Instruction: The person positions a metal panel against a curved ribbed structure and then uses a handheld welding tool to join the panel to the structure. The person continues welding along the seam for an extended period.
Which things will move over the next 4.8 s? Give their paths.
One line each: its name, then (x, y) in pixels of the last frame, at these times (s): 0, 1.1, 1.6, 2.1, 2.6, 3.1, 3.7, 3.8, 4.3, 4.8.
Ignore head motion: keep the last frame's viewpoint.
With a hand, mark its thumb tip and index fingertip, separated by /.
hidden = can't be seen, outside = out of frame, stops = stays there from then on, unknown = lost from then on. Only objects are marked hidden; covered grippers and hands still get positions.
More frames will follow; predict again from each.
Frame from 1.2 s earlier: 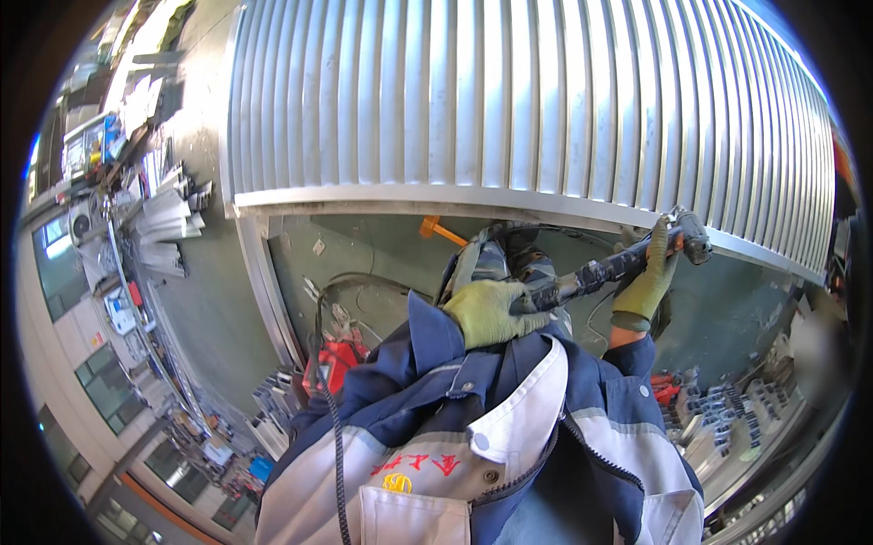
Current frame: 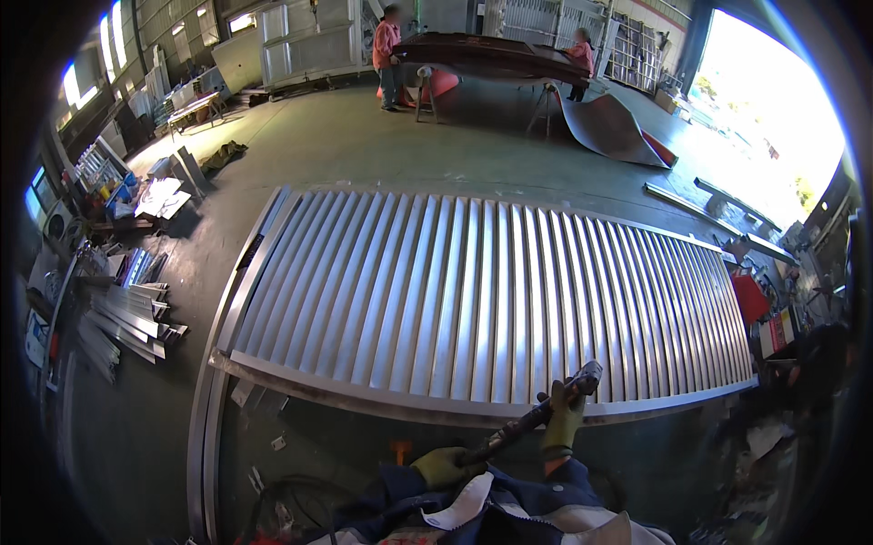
black handheld welding torch: (535, 416) (536, 395) (530, 380) (456, 341) (372, 299) (441, 344) (454, 375) (454, 376) (475, 380) (474, 378)
left hand: (486, 469)/(475, 465) (489, 449)/(478, 444) (472, 434)/(465, 427) (399, 386)/(395, 390) (321, 335)/(318, 342) (388, 363)/(377, 370) (411, 380)/(400, 390) (412, 379)/(400, 390) (442, 381)/(429, 393) (439, 378)/(423, 392)
right hand: (558, 385)/(570, 380) (561, 363)/(570, 359) (547, 349)/(561, 344) (473, 309)/(500, 302) (397, 271)/(422, 273) (466, 324)/(488, 334) (479, 362)/(494, 381) (478, 364)/(492, 385) (499, 367)/(512, 391) (500, 366)/(512, 392)

